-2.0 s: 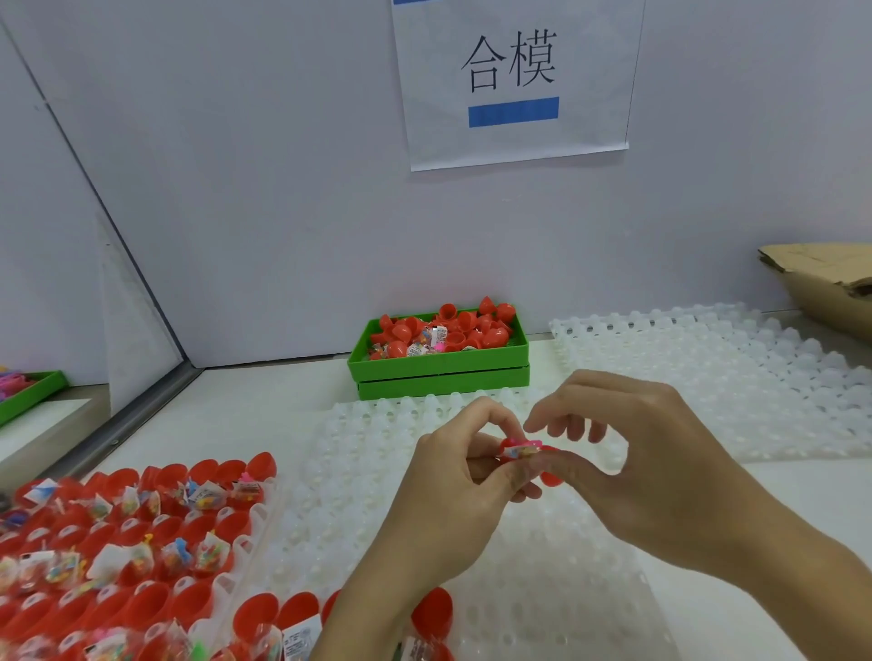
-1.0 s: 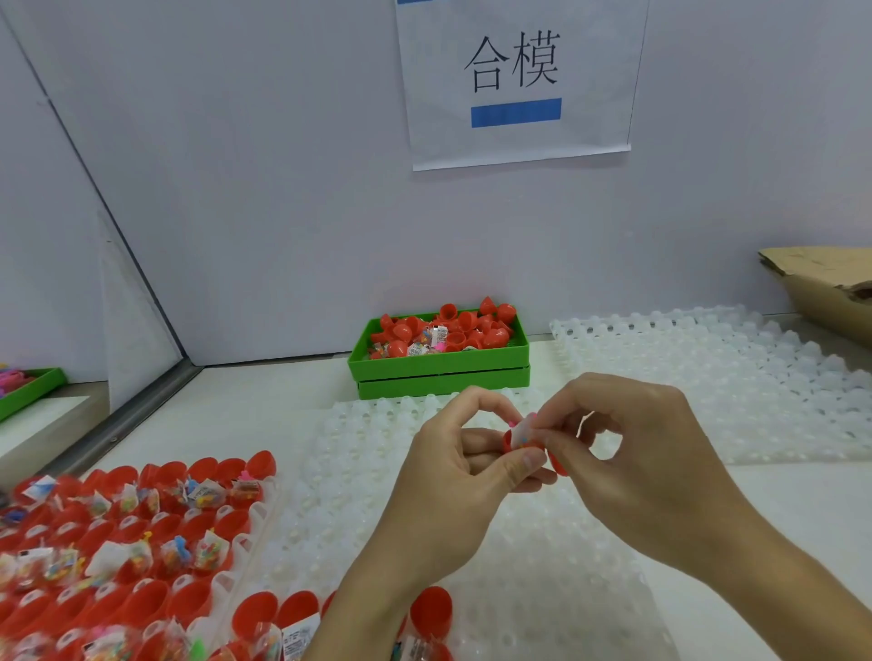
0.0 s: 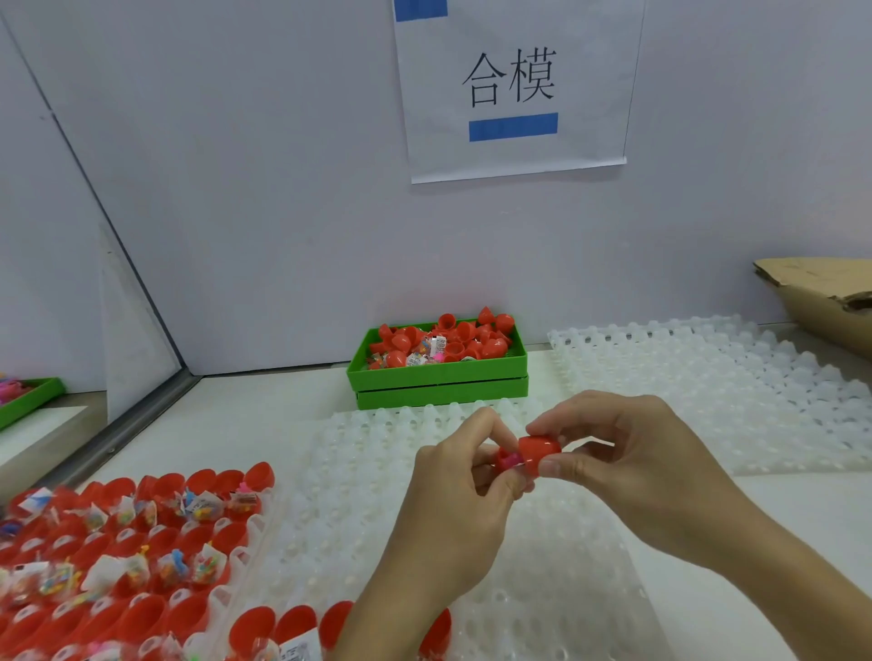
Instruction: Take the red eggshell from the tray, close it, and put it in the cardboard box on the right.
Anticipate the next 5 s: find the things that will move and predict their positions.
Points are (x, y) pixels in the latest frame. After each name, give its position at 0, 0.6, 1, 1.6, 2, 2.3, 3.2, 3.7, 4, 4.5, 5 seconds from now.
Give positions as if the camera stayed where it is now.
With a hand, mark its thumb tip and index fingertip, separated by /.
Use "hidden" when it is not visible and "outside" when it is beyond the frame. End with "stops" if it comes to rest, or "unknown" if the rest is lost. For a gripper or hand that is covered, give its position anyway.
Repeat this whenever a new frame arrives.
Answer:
red hinged plastic eggshell: (529, 455) (535, 432) (533, 428) (531, 422) (526, 429) (526, 429) (522, 433) (526, 430) (525, 431) (524, 448) (528, 440)
left hand: (536, 460)/(522, 460) (509, 429)/(535, 412) (532, 432)/(522, 403) (536, 445)/(526, 398) (530, 446)/(525, 404) (526, 452)/(524, 406) (525, 451)/(520, 399) (531, 448)/(529, 409) (530, 452)/(527, 404) (512, 459)/(532, 426) (523, 449)/(544, 424)
right hand: (532, 470)/(524, 437) (534, 445)/(531, 412) (535, 441)/(533, 410) (540, 434)/(530, 409) (532, 445)/(525, 410) (536, 444)/(527, 410) (524, 457)/(523, 410) (525, 443)/(525, 413) (523, 446)/(523, 413) (528, 462)/(520, 437) (532, 441)/(532, 416)

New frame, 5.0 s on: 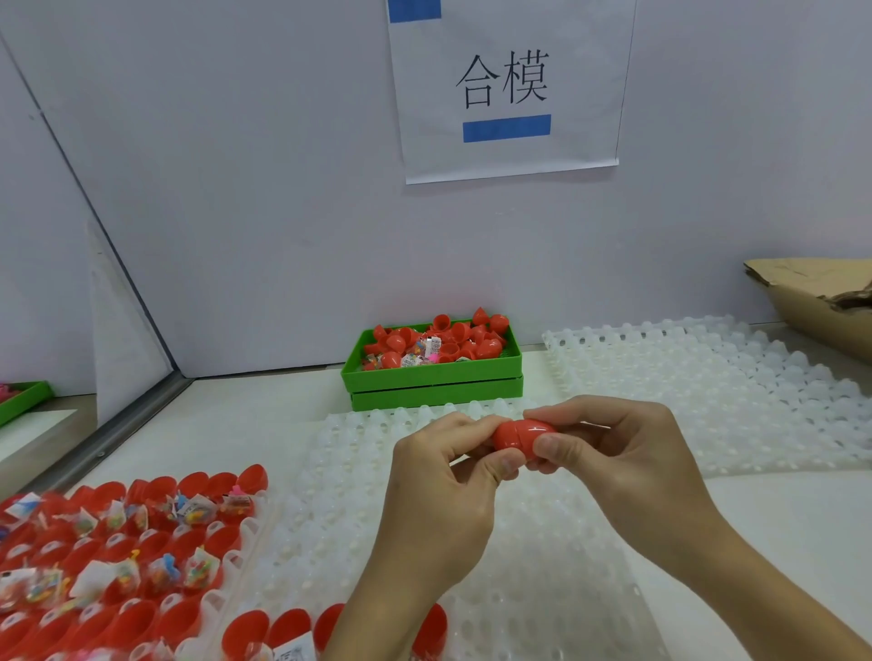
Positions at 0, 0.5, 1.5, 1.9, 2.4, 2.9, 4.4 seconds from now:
left hand: (519, 449)/(539, 424) (537, 453)/(529, 382) (522, 439)/(533, 405) (512, 448)/(532, 413) (528, 445)/(540, 422) (571, 483)/(535, 403) (504, 429)/(530, 429)
right hand: (527, 441)/(527, 416) (539, 429)/(521, 418) (532, 430)/(515, 411) (526, 441)/(515, 417) (521, 441)/(507, 417) (517, 444)/(504, 418) (504, 482)/(503, 390)

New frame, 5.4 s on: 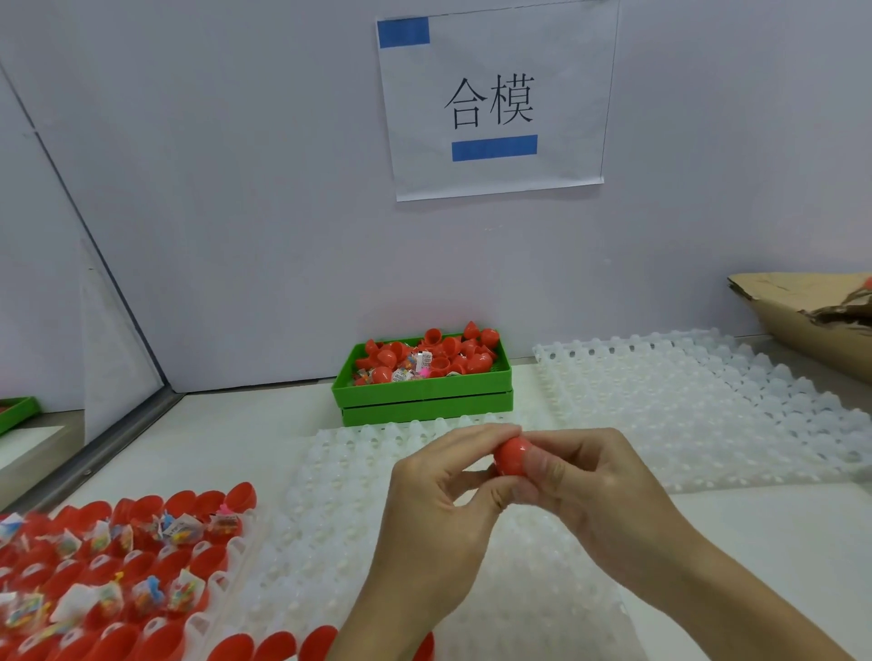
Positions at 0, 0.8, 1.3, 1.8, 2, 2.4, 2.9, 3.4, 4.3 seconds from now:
red hinged plastic eggshell: (512, 457) (497, 463) (481, 456) (487, 447) (482, 441) (664, 313) hidden hidden hidden
red hinged plastic eggshell: (425, 649) (425, 649) (425, 649) (425, 649) (425, 649) (425, 649) (425, 649) (425, 649) outside
left hand: (530, 478)/(534, 423) (535, 482)/(504, 431) (508, 463)/(503, 429) (512, 458)/(493, 429) (502, 455)/(478, 411) (520, 455)/(509, 428) (541, 487)/(538, 451) (502, 458)/(516, 448) (377, 431)/(397, 426)
right hand: (515, 456)/(485, 452) (509, 450)/(502, 441) (501, 452)/(482, 433) (496, 431)/(481, 435) (480, 440)/(469, 437) (661, 313)/(646, 318) (793, 266)/(773, 283) (581, 380)/(571, 363) (395, 634)/(401, 622)

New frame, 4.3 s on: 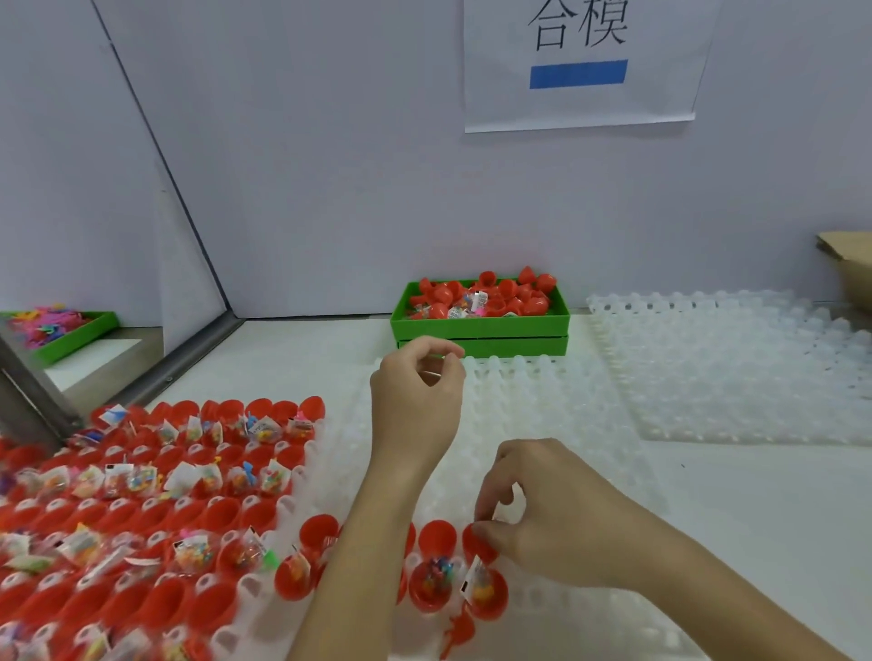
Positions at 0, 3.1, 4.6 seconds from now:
red hinged plastic eggshell: (484, 571) hidden (576, 408)

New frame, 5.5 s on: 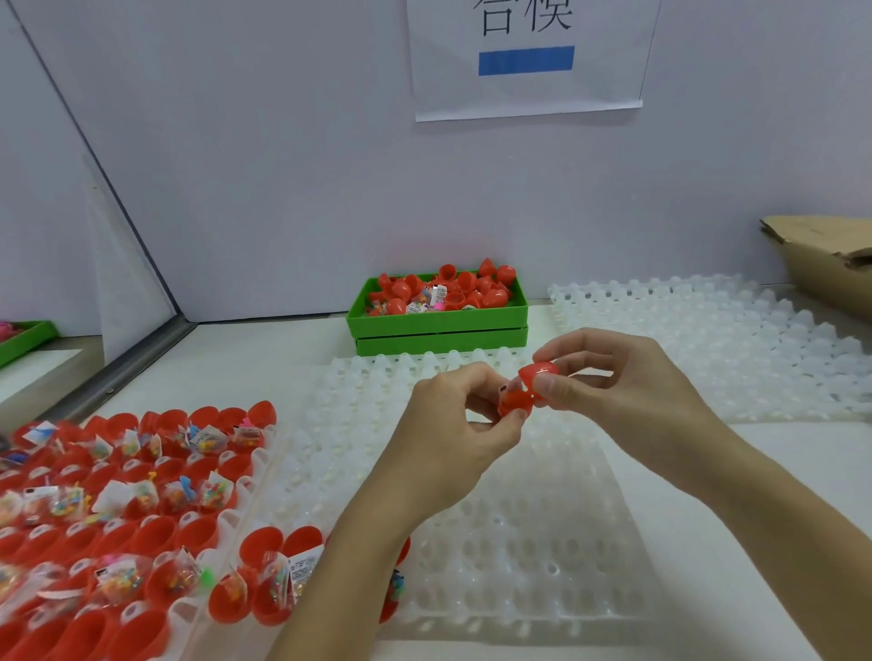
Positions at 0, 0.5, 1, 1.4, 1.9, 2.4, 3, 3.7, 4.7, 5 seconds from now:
red hinged plastic eggshell: (527, 388) (527, 375) (530, 373) (528, 378) (530, 372) stops
left hand: (527, 405)/(526, 402) (533, 386)/(515, 362) (506, 372)/(517, 370) (513, 379)/(518, 379) (523, 378)/(517, 372) (513, 371)/(509, 370) (529, 375)/(518, 343) (536, 376)/(524, 334) (539, 387)/(530, 342) (539, 385)/(526, 341)
right hand: (530, 383)/(532, 365) (517, 383)/(530, 356) (528, 375)/(532, 350) (522, 380)/(526, 357) (519, 378)/(529, 358) (513, 381)/(527, 361) (535, 366)/(542, 354) (540, 363)/(539, 351) (530, 373)/(536, 360) (531, 371)/(538, 360)

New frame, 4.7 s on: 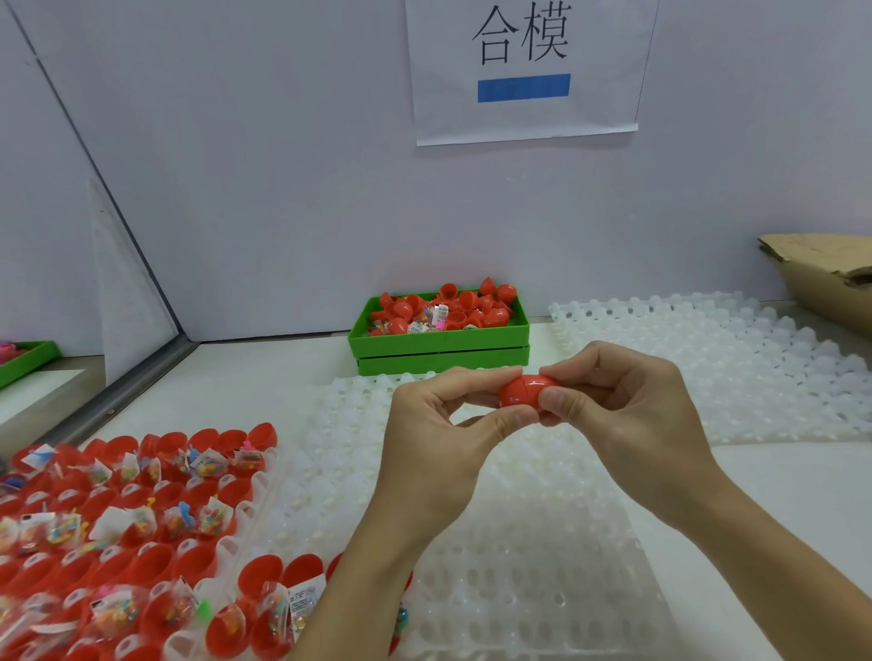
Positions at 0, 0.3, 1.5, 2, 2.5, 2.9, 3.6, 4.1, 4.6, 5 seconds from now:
red hinged plastic eggshell: (529, 394) (527, 393) (510, 398) (530, 385) (525, 396) (527, 399) (528, 391) (526, 387) (501, 394) (543, 365)
left hand: (542, 412)/(532, 366) (542, 410)/(528, 365) (529, 406)/(521, 383) (542, 391)/(546, 372) (520, 401)/(536, 374) (504, 378)/(533, 394) (549, 407)/(526, 360) (544, 395)/(533, 358) (534, 399)/(513, 388) (560, 414)/(515, 360)
right hand: (533, 396)/(539, 383) (533, 394)/(541, 383) (513, 400)/(503, 376) (548, 376)/(504, 376) (534, 388)/(500, 382) (514, 427)/(507, 350) (541, 381)/(499, 381) (547, 373)/(499, 394) (510, 385)/(515, 389) (546, 360)/(534, 354)

